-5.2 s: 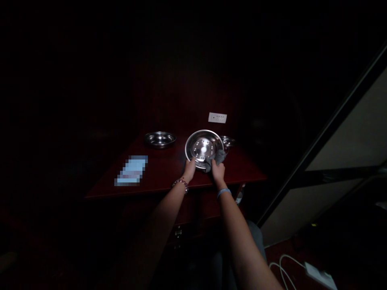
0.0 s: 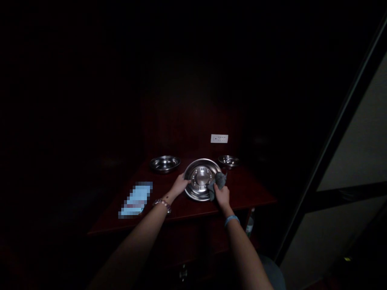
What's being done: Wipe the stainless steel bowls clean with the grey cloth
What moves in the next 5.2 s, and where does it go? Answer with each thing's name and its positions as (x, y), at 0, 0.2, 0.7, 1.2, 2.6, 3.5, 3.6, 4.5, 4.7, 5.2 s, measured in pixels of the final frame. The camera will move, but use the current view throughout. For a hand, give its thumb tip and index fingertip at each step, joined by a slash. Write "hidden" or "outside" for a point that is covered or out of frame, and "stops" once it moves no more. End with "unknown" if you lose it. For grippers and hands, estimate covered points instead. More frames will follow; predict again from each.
left hand: (192, 182)/(194, 174) (196, 175)/(195, 166) unknown

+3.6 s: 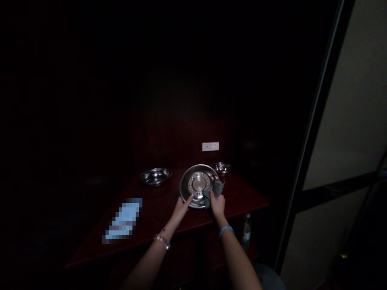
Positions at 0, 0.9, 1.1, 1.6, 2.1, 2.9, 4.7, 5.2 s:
grey cloth: (215, 190) (213, 191) (213, 191) (213, 191) (213, 191) (214, 189) (212, 183) (226, 186)
right hand: (212, 191)/(209, 194) (211, 192)/(208, 195) (211, 192)/(208, 196) (211, 192)/(208, 196) (210, 192)/(208, 195) (215, 187)/(210, 194) (211, 193)/(217, 178) (221, 186)/(222, 179)

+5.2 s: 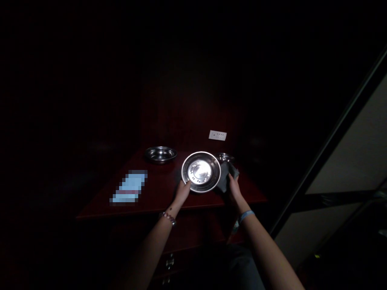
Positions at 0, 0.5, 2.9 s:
grey cloth: (228, 176) (232, 186) (228, 179)
right hand: (224, 175)/(225, 169) (237, 180)/(239, 164) (232, 179)/(227, 179)

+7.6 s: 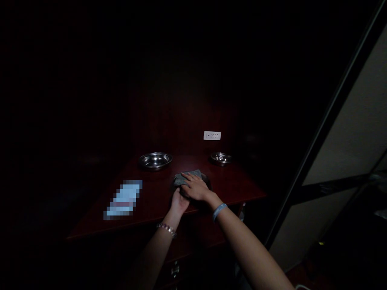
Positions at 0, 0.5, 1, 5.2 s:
grey cloth: (187, 178) (202, 177) (186, 176) (196, 182)
right hand: (181, 186)/(178, 180) (205, 184)/(202, 175) (179, 181)/(179, 178) (192, 190)/(190, 183)

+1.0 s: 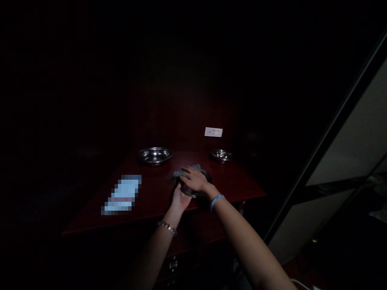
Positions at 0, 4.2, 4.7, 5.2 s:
grey cloth: (187, 172) (197, 179) (204, 171) (226, 180)
right hand: (180, 178)/(180, 174) (193, 187)/(191, 180) (199, 172)/(197, 170) (235, 177)/(228, 179)

